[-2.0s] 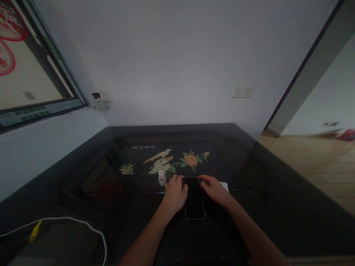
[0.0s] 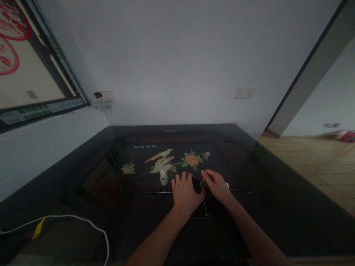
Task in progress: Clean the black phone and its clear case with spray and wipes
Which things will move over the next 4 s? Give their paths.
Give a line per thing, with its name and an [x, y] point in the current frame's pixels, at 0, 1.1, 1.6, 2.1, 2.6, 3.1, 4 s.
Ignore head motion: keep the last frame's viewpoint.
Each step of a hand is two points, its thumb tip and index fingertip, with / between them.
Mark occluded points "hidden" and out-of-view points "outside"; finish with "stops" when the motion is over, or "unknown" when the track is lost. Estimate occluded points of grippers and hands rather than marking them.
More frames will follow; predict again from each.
clear patterned phone case: [200, 209] [200, 209] [200, 209] [200, 208] [200, 208] [199, 209] [194, 187]
left hand: [202, 189]/[194, 180] [201, 189]/[193, 179] [201, 189]/[192, 180] [201, 189]/[193, 180] [204, 191]/[189, 177] [202, 193]/[191, 177] [184, 167]/[186, 168]
right hand: [202, 172]/[206, 182] [201, 172]/[205, 183] [201, 172]/[205, 183] [201, 172]/[205, 182] [202, 172]/[206, 183] [201, 173]/[206, 183] [195, 191]/[189, 184]

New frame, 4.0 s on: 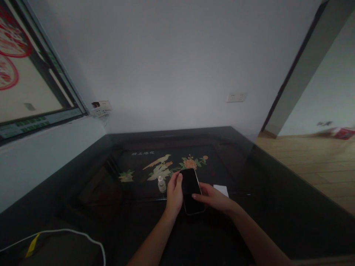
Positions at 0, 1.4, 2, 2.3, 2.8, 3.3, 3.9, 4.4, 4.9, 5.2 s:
black smartphone: [192, 190] [194, 191] [191, 183] [193, 182] [192, 182] [189, 181] [196, 185] [195, 185] [199, 183] [204, 186]
clear patterned phone case: [192, 192] [194, 193] [191, 185] [192, 183] [187, 177] [186, 180] [189, 183] [190, 184] [194, 198] [189, 209]
left hand: [181, 173]/[183, 173] [181, 173]/[185, 178] [181, 172]/[182, 176] [188, 176]/[184, 178] [188, 179]/[186, 172] [191, 182]/[187, 177] [195, 185]/[190, 177] [192, 184]/[189, 172] [188, 180]/[185, 174] [181, 179]/[184, 183]
right hand: [192, 197]/[187, 190] [195, 192]/[190, 191] [188, 185]/[193, 169] [190, 185]/[195, 171] [190, 186]/[188, 172] [193, 186]/[187, 175] [198, 190]/[190, 177] [195, 189]/[188, 179] [202, 176]/[199, 177] [209, 170]/[210, 178]

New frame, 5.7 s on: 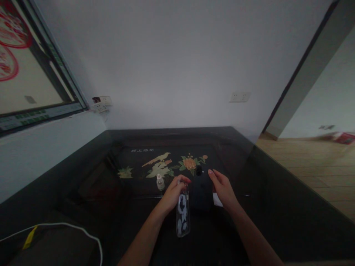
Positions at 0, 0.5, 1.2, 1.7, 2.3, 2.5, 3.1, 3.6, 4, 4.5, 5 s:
black smartphone: [202, 188] [202, 189] [199, 192] [200, 192] [202, 197] [203, 198] [203, 206] stops
clear patterned phone case: [183, 211] [182, 210] [181, 213] [181, 211] [176, 188] stops
left hand: [185, 188]/[188, 184] [186, 184]/[184, 183] [186, 189]/[186, 183] [187, 187]/[187, 182] [206, 238]/[194, 170] [213, 242]/[194, 170] [211, 240]/[203, 176] [208, 236]/[206, 181] [209, 237]/[207, 184] stops
right hand: [207, 171]/[207, 176] [206, 172]/[205, 178] [203, 174]/[202, 178] [203, 174]/[202, 179] [200, 176]/[196, 181] [198, 178]/[195, 184] [205, 174]/[199, 181] [201, 177]/[201, 183] [202, 179]/[201, 185] stops

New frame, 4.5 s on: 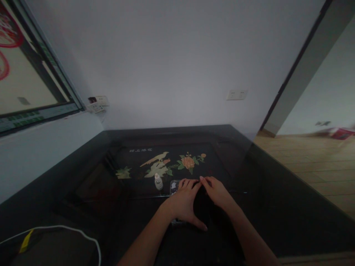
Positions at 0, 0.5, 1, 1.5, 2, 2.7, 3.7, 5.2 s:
small clear spray bottle: [159, 183] [159, 183] [159, 183] [159, 183] [158, 180] [180, 185] [183, 189] [183, 188]
white spray pump cap: [157, 176] [157, 176] [157, 176] [157, 174] [156, 173] [186, 175] [192, 185] [191, 181]
left hand: [207, 235]/[206, 182] [207, 235]/[206, 183] [207, 216]/[205, 188] [160, 170]/[153, 173] [162, 177]/[158, 179] [188, 184]/[183, 183] [191, 195]/[188, 189] [191, 194]/[188, 189]
right hand: [201, 178]/[200, 185] [201, 178]/[201, 185] [201, 177]/[201, 185] [202, 175]/[204, 183] [202, 173]/[202, 180] [195, 179]/[196, 182] [189, 189]/[189, 183] [192, 184]/[190, 175]

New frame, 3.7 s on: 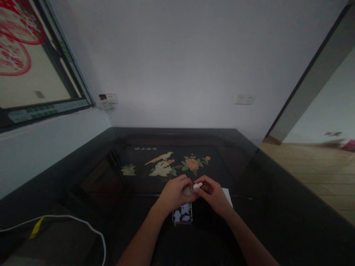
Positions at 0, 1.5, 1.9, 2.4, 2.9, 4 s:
small clear spray bottle: [188, 190] [188, 189] [190, 193] [187, 189] [170, 174] [169, 180]
white spray pump cap: [197, 186] [197, 182] [200, 187] [205, 177] [211, 172] [221, 168]
left hand: [197, 197]/[193, 190] [196, 195]/[193, 190] [200, 200]/[197, 193] [196, 195]/[191, 190] [174, 174]/[171, 173] [178, 169]/[169, 165]
right hand: [194, 191]/[195, 184] [198, 186]/[196, 176] [195, 190]/[195, 185] [204, 180]/[206, 173] [210, 174]/[214, 169] [222, 167]/[222, 165]

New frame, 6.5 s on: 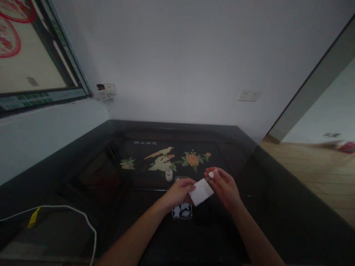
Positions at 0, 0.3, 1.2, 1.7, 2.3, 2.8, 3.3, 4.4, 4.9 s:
white spray pump cap: [212, 174] [215, 171] [178, 157] [169, 162] [168, 168] stops
white folded wipe: [201, 191] [194, 189] [169, 198] [172, 192] [173, 189] stops
left hand: [198, 189]/[200, 188] [193, 184]/[194, 185] [170, 185]/[168, 191] [171, 181]/[166, 172] [171, 179]/[170, 174] stops
right hand: [214, 172]/[211, 170] [217, 168]/[214, 167] [176, 157]/[177, 155] [168, 163]/[167, 162] [166, 169]/[168, 169] [166, 170]/[166, 165] [167, 174]/[166, 163] stops

